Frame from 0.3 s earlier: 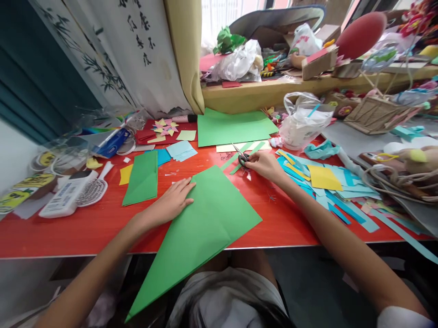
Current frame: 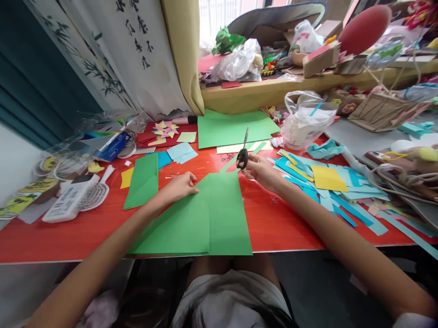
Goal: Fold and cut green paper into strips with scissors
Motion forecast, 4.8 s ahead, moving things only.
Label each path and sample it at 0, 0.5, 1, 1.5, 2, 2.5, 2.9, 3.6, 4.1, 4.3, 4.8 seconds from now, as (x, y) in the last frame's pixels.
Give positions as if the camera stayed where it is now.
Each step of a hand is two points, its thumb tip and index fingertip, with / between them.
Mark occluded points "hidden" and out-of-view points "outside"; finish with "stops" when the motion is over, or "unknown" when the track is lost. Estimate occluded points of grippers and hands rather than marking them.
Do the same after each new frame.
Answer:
green paper sheet: (204, 219) (207, 184) (216, 173) (197, 138) (185, 119) (199, 123) (199, 126) (198, 126) (202, 128) (202, 128) (208, 130)
black-handled scissors: (243, 155) (251, 156) (260, 152) (238, 171) (235, 189) (233, 186) stops
left hand: (199, 190)/(196, 184) (193, 158)/(192, 157) (194, 170)/(192, 176) (166, 148)/(169, 155) (149, 140)/(153, 152) (160, 145)/(164, 156) (159, 146)/(165, 155) (158, 146)/(164, 155) (162, 148)/(166, 159) (163, 147)/(166, 160) (168, 151)/(171, 161)
right hand: (239, 164)/(241, 162) (240, 161)/(242, 157) (251, 155)/(256, 152) (229, 180)/(236, 183) (224, 198)/(232, 202) (223, 191)/(234, 203) (223, 190)/(234, 202) (221, 195)/(235, 204) stops

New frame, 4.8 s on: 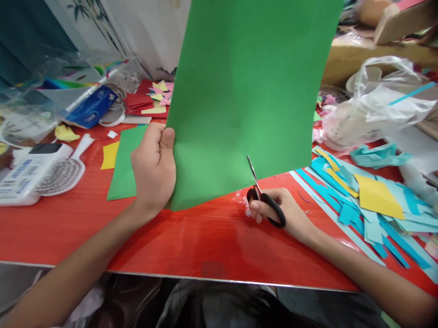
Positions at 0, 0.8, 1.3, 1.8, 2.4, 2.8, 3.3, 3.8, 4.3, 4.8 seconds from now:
green paper sheet: (246, 100) (253, 106) (258, 112) (256, 112) (257, 123) (254, 143) (247, 157) (247, 163) (247, 166) (245, 172)
black-handled scissors: (261, 195) (263, 195) (265, 193) (264, 194) (266, 193) (267, 191) (269, 190) (269, 188) (270, 187) (272, 185)
left hand: (170, 128)/(173, 147) (183, 135)/(179, 154) (186, 139)/(182, 159) (186, 142)/(183, 161) (192, 147)/(188, 165) (200, 153)/(199, 167) (205, 156)/(198, 174) (208, 158)/(203, 175) (211, 161)/(205, 179) (214, 165)/(208, 181)
right hand: (244, 206)/(259, 221) (243, 202)/(259, 220) (246, 199)/(257, 219) (249, 201)/(257, 218) (251, 199)/(258, 218) (252, 197)/(272, 209) (251, 197)/(276, 207) (252, 195)/(273, 208) stops

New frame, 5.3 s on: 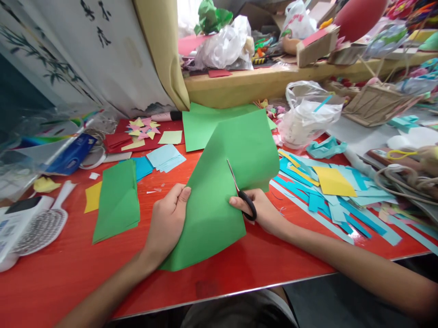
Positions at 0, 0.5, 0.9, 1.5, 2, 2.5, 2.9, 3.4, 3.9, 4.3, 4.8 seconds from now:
green paper sheet: (218, 191) (216, 203) (217, 204) (219, 207) (219, 210) (220, 212) (219, 214) (201, 192) (207, 208) (209, 230) (203, 244)
black-handled scissors: (241, 193) (243, 191) (243, 190) (244, 188) (245, 189) (245, 187) (246, 187) (262, 171) (271, 156) (264, 163) (259, 167)
left hand: (190, 188)/(188, 204) (193, 191)/(190, 206) (194, 192)/(192, 207) (196, 193)/(194, 208) (198, 195)/(196, 209) (200, 196)/(197, 211) (199, 195)/(196, 211) (186, 179)/(187, 185) (197, 190)/(197, 196) (199, 193)/(203, 184) (197, 189)/(202, 185)
right hand: (226, 202)/(247, 214) (228, 199)/(249, 211) (227, 198)/(248, 210) (228, 195)/(247, 208) (229, 194)/(245, 207) (230, 192)/(247, 206) (231, 192)/(249, 206) (248, 165)/(244, 181) (251, 162)/(254, 157) (247, 178)/(246, 168) (241, 176)/(251, 184)

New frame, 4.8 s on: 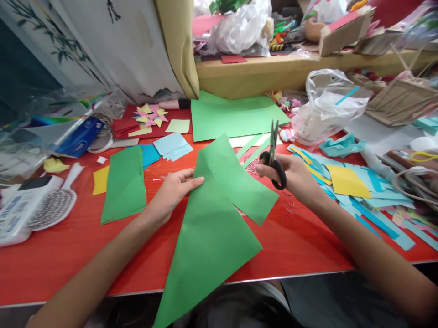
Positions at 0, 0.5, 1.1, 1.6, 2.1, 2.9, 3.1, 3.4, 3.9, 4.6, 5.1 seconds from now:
green paper sheet: (209, 232) (209, 241) (218, 251) (222, 253) (223, 260) (222, 261) (222, 262) (222, 261) (221, 269) (172, 232) (184, 239)
black-handled scissors: (272, 159) (247, 200) (244, 202) (244, 203) (243, 202) (240, 201) (241, 201) (240, 202) (240, 195) (257, 164) (255, 169)
left hand: (206, 179)/(210, 175) (202, 173)/(210, 178) (214, 184)/(216, 197) (214, 185)/(215, 199) (218, 188)/(218, 204) (220, 190)/(217, 206) (220, 191)/(218, 207) (220, 191)/(216, 206) (223, 194)/(214, 210) (181, 175)/(179, 179) (202, 178)/(207, 178)
right hand: (253, 168)/(262, 176) (230, 214)/(248, 226) (226, 213)/(248, 224) (226, 214)/(248, 223) (225, 212)/(249, 221) (224, 213)/(249, 219) (224, 213)/(249, 219) (223, 213)/(248, 219) (226, 199)/(241, 217) (258, 170)/(262, 159) (244, 187)/(238, 157)

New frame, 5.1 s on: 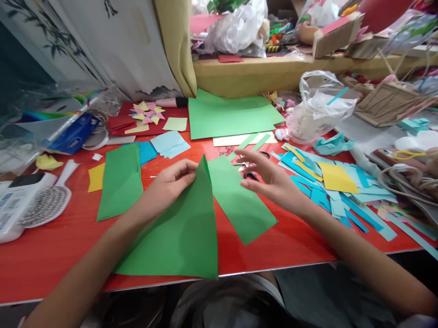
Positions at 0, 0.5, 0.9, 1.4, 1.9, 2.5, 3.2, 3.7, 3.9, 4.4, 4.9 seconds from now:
green paper sheet: (181, 232) (189, 238) (188, 235) (185, 227) (187, 225) (217, 178) (224, 176) (211, 166) (214, 181) (222, 163) (231, 170)
left hand: (200, 173)/(205, 174) (209, 182)/(212, 181) (206, 180)/(209, 180) (197, 176)/(198, 167) (190, 170)/(193, 166) (219, 206)/(211, 164) (213, 188)/(212, 168) (178, 156)/(180, 152) (184, 162)/(184, 157) (185, 159)/(188, 155) (205, 192)/(223, 168)
right hand: (240, 182)/(235, 153) (227, 196)/(226, 202) (231, 188)/(227, 195) (292, 145)/(294, 145) (219, 215)/(215, 216) (237, 173)/(241, 183) (234, 173)/(247, 184) (246, 168)/(243, 168) (249, 169)/(247, 167) (281, 133)/(259, 146) (251, 158)/(244, 154)

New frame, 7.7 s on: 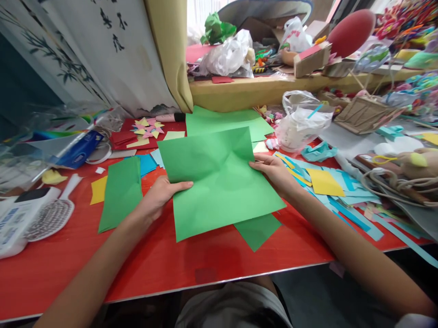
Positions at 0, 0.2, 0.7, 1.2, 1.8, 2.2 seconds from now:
green paper sheet: (218, 182) (222, 196) (220, 175) (232, 219) (236, 238) (238, 240)
left hand: (194, 185)/(194, 173) (188, 189)/(190, 184) (181, 200)/(202, 191) (208, 196)/(211, 171) (218, 203)/(215, 180) (221, 210)/(221, 187)
right hand: (249, 165)/(243, 160) (251, 167)/(248, 167) (251, 158)/(237, 160) (235, 179)/(231, 178) (230, 185)/(225, 186) (229, 185)/(225, 189)

